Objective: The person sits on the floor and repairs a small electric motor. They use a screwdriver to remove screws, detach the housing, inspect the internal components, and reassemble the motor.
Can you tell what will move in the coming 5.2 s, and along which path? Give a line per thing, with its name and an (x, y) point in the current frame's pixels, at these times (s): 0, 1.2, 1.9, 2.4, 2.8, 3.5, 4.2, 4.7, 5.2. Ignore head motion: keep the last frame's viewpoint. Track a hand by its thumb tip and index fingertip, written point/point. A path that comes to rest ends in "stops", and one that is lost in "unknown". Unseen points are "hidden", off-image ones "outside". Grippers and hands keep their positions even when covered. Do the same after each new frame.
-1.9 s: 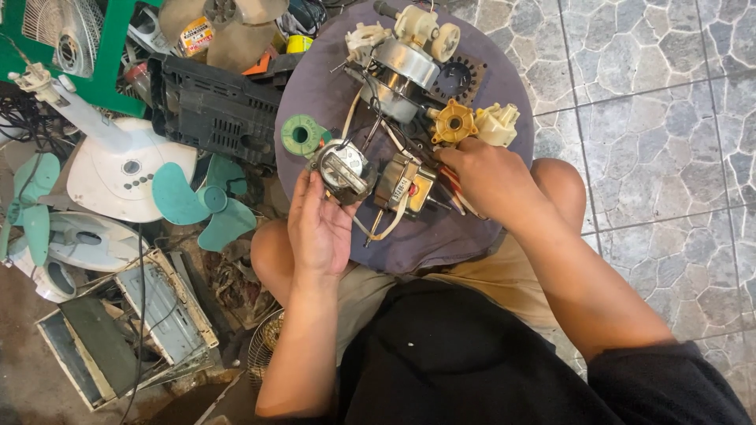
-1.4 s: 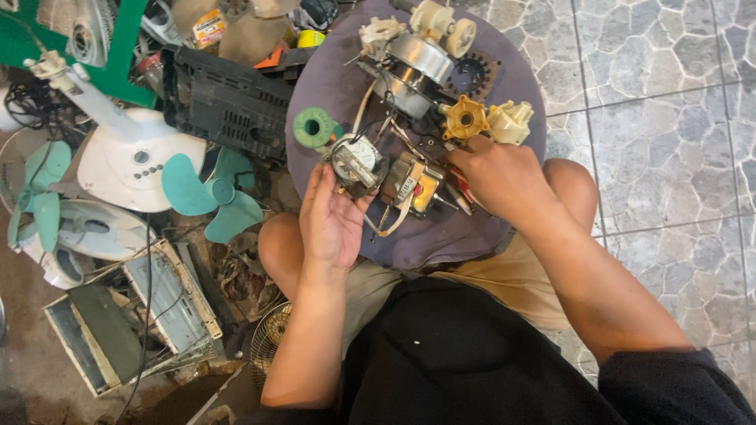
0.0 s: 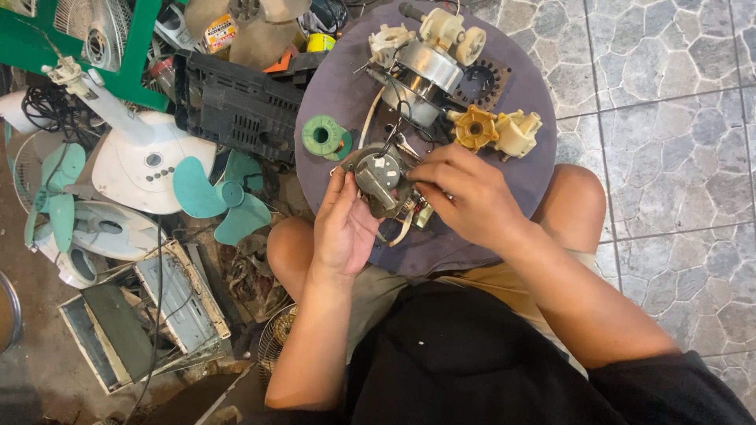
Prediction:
left hand: (347, 177)/(358, 154) (343, 170)/(364, 146) (344, 170)/(361, 143) (346, 164)/(364, 140) (350, 164)/(369, 141) (349, 165)/(364, 146) stops
right hand: (418, 179)/(409, 173) (406, 174)/(401, 161) (407, 178)/(406, 165) (407, 177)/(406, 166) (407, 178)/(410, 164) (403, 181)/(406, 163) (403, 186)/(407, 166) (408, 186)/(409, 179) (412, 184)/(410, 177)

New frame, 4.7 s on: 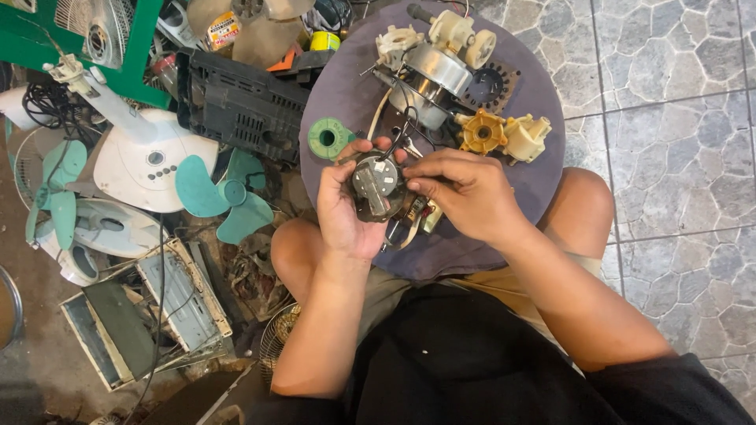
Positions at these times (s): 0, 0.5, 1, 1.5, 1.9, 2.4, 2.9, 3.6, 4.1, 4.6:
small round motor with metal bracket and black wires: (376, 183) (376, 183) (382, 183) (381, 184) (379, 183) (381, 177) (386, 178) (396, 166) (396, 169) (403, 190)
left hand: (352, 163)/(368, 145) (352, 162)/(368, 145) (356, 162)/(374, 145) (357, 161)/(375, 148) (356, 162)/(373, 143) (359, 164)/(382, 129) (363, 162)/(387, 131) (410, 180)/(390, 146) (415, 180)/(388, 157) (425, 195)/(398, 172)
right hand: (408, 182)/(409, 175) (412, 180)/(410, 173) (408, 176)/(410, 167) (406, 181)/(410, 171) (407, 183)/(413, 166) (410, 178)/(418, 154) (411, 176)/(414, 155) (420, 159)/(423, 135) (422, 158)/(415, 135) (418, 179)/(424, 170)

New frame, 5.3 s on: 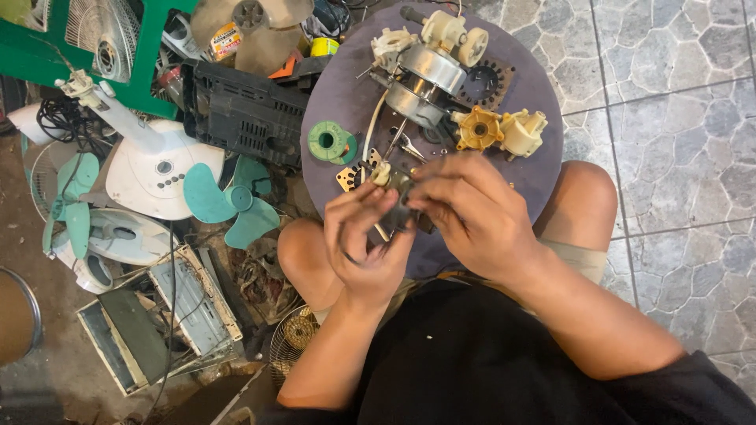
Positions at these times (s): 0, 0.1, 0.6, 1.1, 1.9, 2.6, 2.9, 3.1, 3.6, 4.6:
left hand: (405, 203)/(392, 194) (404, 210)/(391, 203) (405, 207)/(403, 218) (403, 219)/(406, 230) (402, 202)/(399, 204) (403, 206)/(403, 210) (403, 203)/(405, 215) (410, 205)/(411, 216) (405, 208)/(408, 219) (408, 224)/(412, 237)
right hand: (410, 195)/(410, 195) (411, 202)/(408, 202) (417, 209)/(422, 211) (421, 213)/(423, 217) (425, 197)/(420, 197) (428, 207)/(421, 206) (423, 208)/(419, 206) (427, 207)/(425, 204) (426, 207)/(421, 207) (420, 218)/(423, 214)

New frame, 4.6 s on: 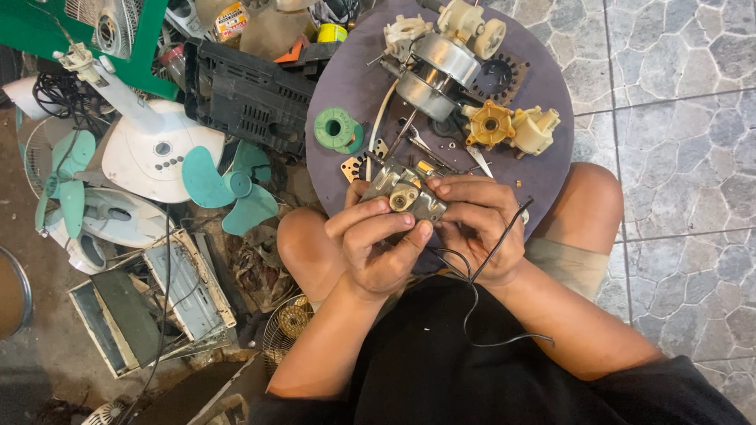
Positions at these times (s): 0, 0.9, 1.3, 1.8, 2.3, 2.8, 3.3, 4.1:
small round motor with metal bracket and black wires: (404, 197) (410, 191) (407, 193) (413, 192) stops
left hand: (422, 219)/(426, 233) (423, 192)/(409, 179) (432, 194)/(409, 173) (428, 193)/(404, 163) (411, 188)/(386, 177) (399, 184)/(379, 183) (403, 191)/(387, 177) (398, 192)/(392, 173)
right hand: (436, 214)/(439, 210) (435, 197)/(432, 186) (427, 182)/(425, 179) (479, 144)/(485, 132) (431, 209)/(425, 160) (431, 220)/(428, 158) (437, 212)/(431, 155) (432, 219)/(429, 161)

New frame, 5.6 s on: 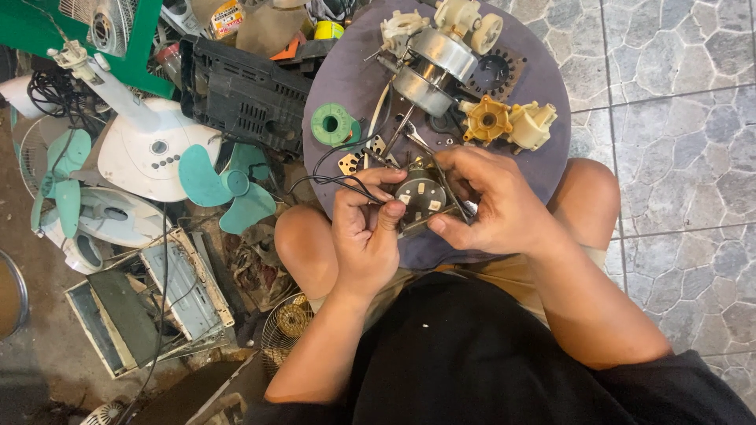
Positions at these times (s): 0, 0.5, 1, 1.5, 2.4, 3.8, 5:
small round motor with metal bracket and black wires: (423, 197) (418, 197) (419, 188) (419, 186) (416, 192) (349, 197) (352, 206)
left hand: (399, 198)/(387, 200) (390, 200)/(376, 206) (394, 186)/(388, 191) (405, 199)/(396, 203) (391, 192)/(382, 196) (346, 180)/(365, 164) (345, 165)/(360, 172)
right hand: (426, 217)/(434, 169) (424, 219)/(429, 174) (426, 200)/(435, 158) (430, 194)/(429, 151) (446, 235)/(435, 146) (408, 185)/(411, 175) (411, 184)/(411, 184)

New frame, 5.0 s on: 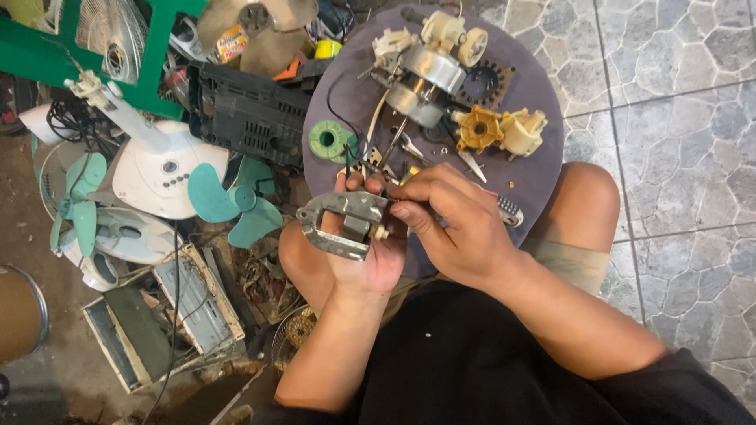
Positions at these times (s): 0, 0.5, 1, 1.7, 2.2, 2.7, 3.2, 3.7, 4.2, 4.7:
small round motor with metal bracket and black wires: (346, 221) (350, 228) (351, 237) (356, 241) (346, 187) (337, 187) (345, 186) (358, 188) (365, 189) (365, 190)
left hand: (338, 181)/(352, 188) (338, 180)/(353, 187) (339, 182)/(353, 189) (339, 183)/(353, 191) (282, 200)/(341, 173) (302, 186)/(347, 167) (321, 190)/(369, 161) (341, 185)/(372, 160) (348, 189)/(369, 171) (349, 185)/(373, 165)
right hand: (397, 198)/(398, 198) (397, 209)/(396, 208) (399, 221)/(399, 225) (401, 227)/(411, 223) (424, 202)/(421, 193) (414, 214)/(414, 196) (418, 222)/(432, 205) (393, 203)/(398, 192) (383, 212)/(398, 201) (388, 213)/(401, 201)

